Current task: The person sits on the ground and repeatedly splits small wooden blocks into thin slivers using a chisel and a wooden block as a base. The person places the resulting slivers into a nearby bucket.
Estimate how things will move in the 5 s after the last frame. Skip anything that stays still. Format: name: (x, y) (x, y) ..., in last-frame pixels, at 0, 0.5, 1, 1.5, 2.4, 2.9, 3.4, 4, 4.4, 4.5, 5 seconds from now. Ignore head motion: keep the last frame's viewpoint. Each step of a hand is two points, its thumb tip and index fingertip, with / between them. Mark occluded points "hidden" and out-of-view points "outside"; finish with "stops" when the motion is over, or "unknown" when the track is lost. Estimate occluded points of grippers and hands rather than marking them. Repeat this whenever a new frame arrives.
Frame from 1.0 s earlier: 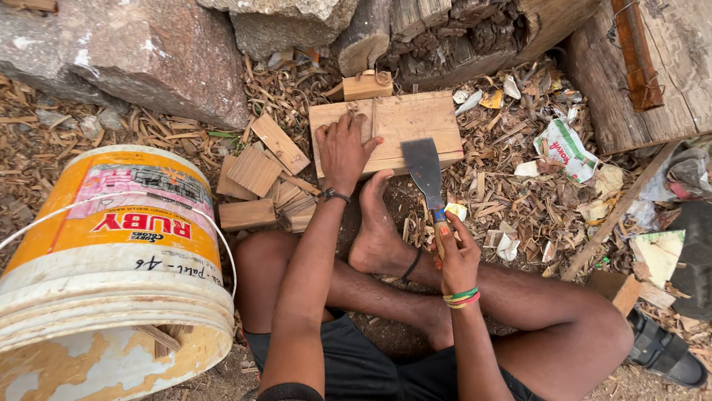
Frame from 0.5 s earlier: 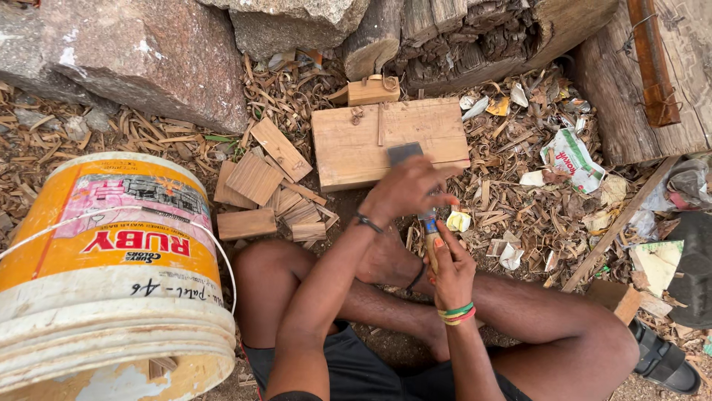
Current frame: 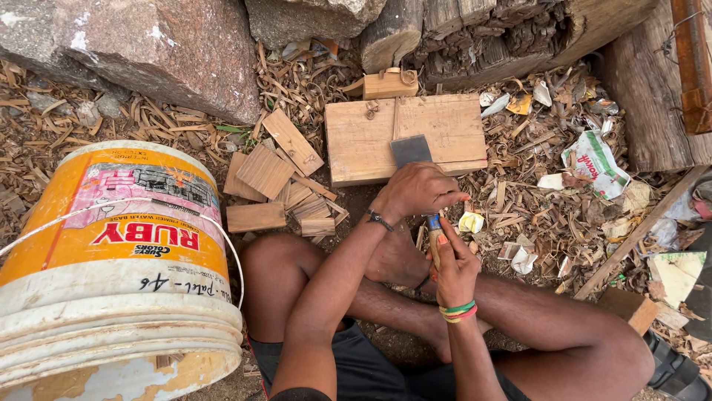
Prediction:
wide-bladed chisel with wooden handle: (427, 200) (424, 198) (421, 187) (421, 174) (450, 210) (439, 204) (435, 205) (427, 199) (424, 186) (426, 180) (435, 168)
left hand: (468, 198)/(444, 197) (463, 192)/(440, 191) (462, 187)/(436, 183) (463, 171)/(443, 163) (489, 223)/(474, 217) (480, 210)/(454, 208) (474, 204)/(454, 202) (467, 191)/(458, 193) (465, 180)/(459, 181) (466, 173)/(457, 174) (469, 170)/(462, 163)
right hand: (443, 241)/(442, 220) (435, 237)/(437, 216) (430, 229)/(432, 206) (428, 207)/(431, 187) (469, 247)/(464, 229) (461, 237)/(454, 221) (453, 240)/(450, 220) (436, 238)/(438, 216) (433, 225)/(435, 203) (434, 220)/(436, 197) (450, 198)/(450, 183)

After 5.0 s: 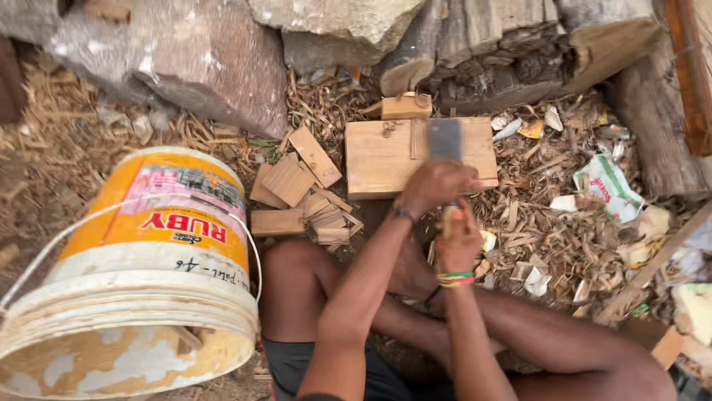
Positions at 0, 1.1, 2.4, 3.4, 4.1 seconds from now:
wide-bladed chisel with wooden handle: (449, 184) (481, 222) (443, 216) (439, 205) (440, 204)
left hand: (482, 187)/(475, 180) (416, 168)/(403, 141) (481, 220)/(471, 213) (472, 207)/(461, 203) (474, 205)/(459, 203)
right hand: (463, 213)/(464, 199) (488, 260)/(492, 243) (459, 254)/(456, 234) (450, 245)/(453, 226) (450, 243)/(452, 224)

